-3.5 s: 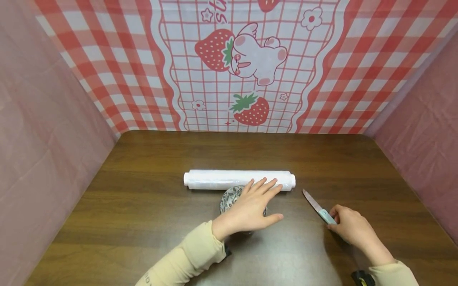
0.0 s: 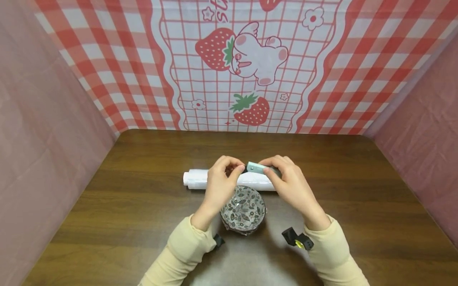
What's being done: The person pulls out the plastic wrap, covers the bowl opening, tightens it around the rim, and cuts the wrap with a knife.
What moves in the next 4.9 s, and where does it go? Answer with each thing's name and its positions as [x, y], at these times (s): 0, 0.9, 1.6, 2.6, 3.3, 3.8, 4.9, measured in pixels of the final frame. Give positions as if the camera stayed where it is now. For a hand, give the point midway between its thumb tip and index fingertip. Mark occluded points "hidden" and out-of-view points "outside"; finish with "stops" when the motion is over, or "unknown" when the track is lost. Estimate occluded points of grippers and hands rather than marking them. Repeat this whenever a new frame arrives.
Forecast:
folding knife with mint-green handle: [255, 168] [256, 164] [255, 161] [254, 164] [253, 168] [253, 169] [277, 172]
left hand: [248, 166] [241, 166] [238, 164] [245, 166] [251, 172] [251, 172] [243, 173]
right hand: [265, 167] [266, 165] [270, 168] [260, 171] [256, 173] [255, 173] [279, 174]

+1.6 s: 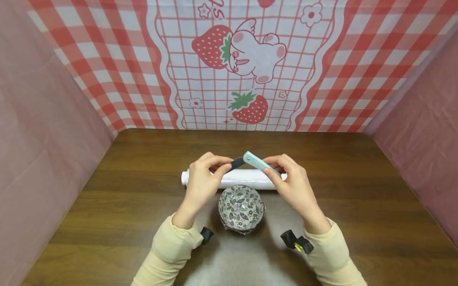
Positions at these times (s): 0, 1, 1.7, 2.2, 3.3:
folding knife with mint-green handle: [253, 160] [252, 163] [251, 167] [251, 168] [275, 171]
left hand: [236, 163] [243, 166] [249, 172] [249, 172] [241, 173]
right hand: [268, 167] [259, 170] [254, 172] [253, 172] [278, 173]

